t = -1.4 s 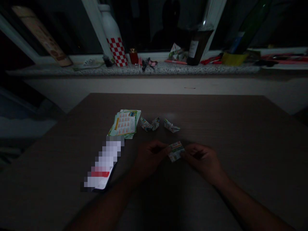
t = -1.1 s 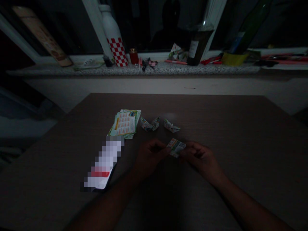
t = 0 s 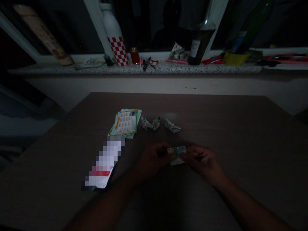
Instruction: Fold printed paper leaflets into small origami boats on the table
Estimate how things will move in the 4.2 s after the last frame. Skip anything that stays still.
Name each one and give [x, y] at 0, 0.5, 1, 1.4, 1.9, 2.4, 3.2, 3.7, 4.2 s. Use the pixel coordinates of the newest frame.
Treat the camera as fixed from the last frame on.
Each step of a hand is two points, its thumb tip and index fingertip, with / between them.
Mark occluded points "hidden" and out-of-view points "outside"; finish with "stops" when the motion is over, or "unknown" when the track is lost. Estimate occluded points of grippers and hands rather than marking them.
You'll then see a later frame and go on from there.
small folded printed paper leaflet: [177, 155] [178, 159] [178, 163] [172, 151] [175, 146] [178, 143] [178, 152] [179, 157] [177, 163]
left hand: [178, 157]/[175, 155] [177, 155]/[173, 157] [175, 156]/[173, 157] [168, 144]/[165, 148] [169, 150]/[170, 148] [175, 153]/[171, 144] [176, 154]/[170, 159] [176, 153]/[174, 153] [176, 155]/[176, 156]
right hand: [180, 156]/[182, 159] [181, 155]/[182, 155] [181, 155]/[180, 155] [179, 160]/[178, 152] [186, 147]/[184, 151] [182, 152]/[182, 152] [179, 156]/[180, 156] stops

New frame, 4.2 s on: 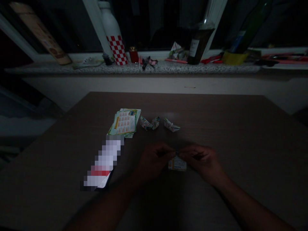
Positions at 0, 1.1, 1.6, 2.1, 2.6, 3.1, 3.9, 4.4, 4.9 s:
small folded printed paper leaflet: [177, 162] [177, 152] [177, 152] [178, 149] [181, 153] stops
left hand: [176, 154]/[175, 155] [169, 157]/[180, 148] [176, 160]/[176, 156] [174, 152]/[177, 144] [176, 160]/[179, 151] [175, 157]/[179, 157] [173, 151]/[172, 156] [173, 151]/[165, 156] [172, 150]/[167, 151]
right hand: [179, 155]/[179, 155] [181, 160]/[177, 151] [183, 156]/[177, 152] [186, 149]/[182, 148] [185, 161]/[180, 151] [185, 160]/[182, 154] [185, 152]/[188, 158] [185, 151]/[190, 159] [184, 149]/[196, 157]

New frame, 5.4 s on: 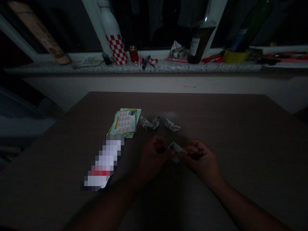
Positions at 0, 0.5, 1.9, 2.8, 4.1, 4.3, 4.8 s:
left hand: [177, 153]/[167, 147] [178, 153]/[168, 149] [178, 154]/[169, 148] [176, 154]/[167, 152] [174, 155]/[168, 150] [174, 153]/[167, 150] [170, 149]/[166, 149]
right hand: [178, 154]/[184, 147] [179, 152]/[188, 149] [179, 152]/[186, 146] [178, 153]/[190, 152] [181, 150]/[190, 150] [181, 150]/[186, 145] [182, 152]/[182, 142]

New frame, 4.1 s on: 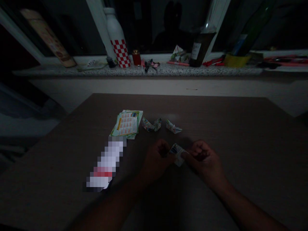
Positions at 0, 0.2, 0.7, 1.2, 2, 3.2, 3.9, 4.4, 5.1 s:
small folded printed paper leaflet: [178, 154] [176, 153] [176, 152] [177, 162] [177, 152] [179, 155] [180, 156] [182, 159] [182, 159]
left hand: [176, 157]/[169, 152] [175, 155]/[169, 151] [171, 151]/[168, 151] [177, 158]/[173, 154] [172, 154]/[172, 152] [176, 154]/[175, 150] [176, 150]/[174, 157] [178, 153]/[176, 160] [179, 153]/[175, 160]
right hand: [182, 152]/[191, 152] [182, 152]/[187, 147] [184, 153]/[184, 144] [180, 160]/[174, 151] [184, 155]/[183, 152] [183, 154]/[189, 159] [179, 162]/[184, 174] [184, 158]/[189, 177] [183, 161]/[188, 179]

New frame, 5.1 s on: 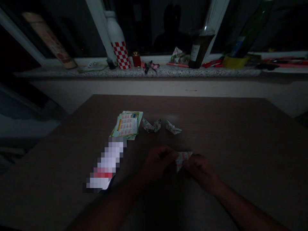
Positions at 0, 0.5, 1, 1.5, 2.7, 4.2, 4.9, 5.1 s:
small folded printed paper leaflet: [182, 159] [183, 157] [181, 155] [180, 156] [184, 161] [184, 163] [181, 164] [183, 167]
left hand: [179, 153]/[175, 161] [179, 152]/[177, 160] [177, 150]/[175, 157] [175, 150]/[174, 157] [177, 154]/[176, 161] [178, 155]/[175, 166] [177, 153]/[173, 168] [180, 156]/[174, 171]
right hand: [183, 161]/[188, 179] [178, 165]/[191, 180] [176, 167]/[187, 177] [182, 161]/[181, 167] [182, 164]/[181, 166] [180, 164]/[179, 156] [179, 162]/[180, 168] [178, 165]/[180, 166]

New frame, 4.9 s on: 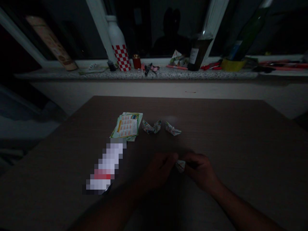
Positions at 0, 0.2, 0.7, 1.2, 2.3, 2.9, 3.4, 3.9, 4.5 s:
left hand: [177, 154]/[173, 170] [180, 158]/[174, 172] [181, 160]/[172, 174] [178, 155]/[177, 171] [176, 154]/[173, 169] [178, 156]/[171, 170] [177, 156]/[173, 169] stops
right hand: [179, 163]/[180, 169] [178, 166]/[180, 167] [177, 170]/[182, 169] [185, 164]/[176, 163] [180, 162]/[176, 167] [180, 162]/[186, 175] [181, 162]/[184, 173] [179, 166]/[186, 179] [180, 164]/[186, 176]

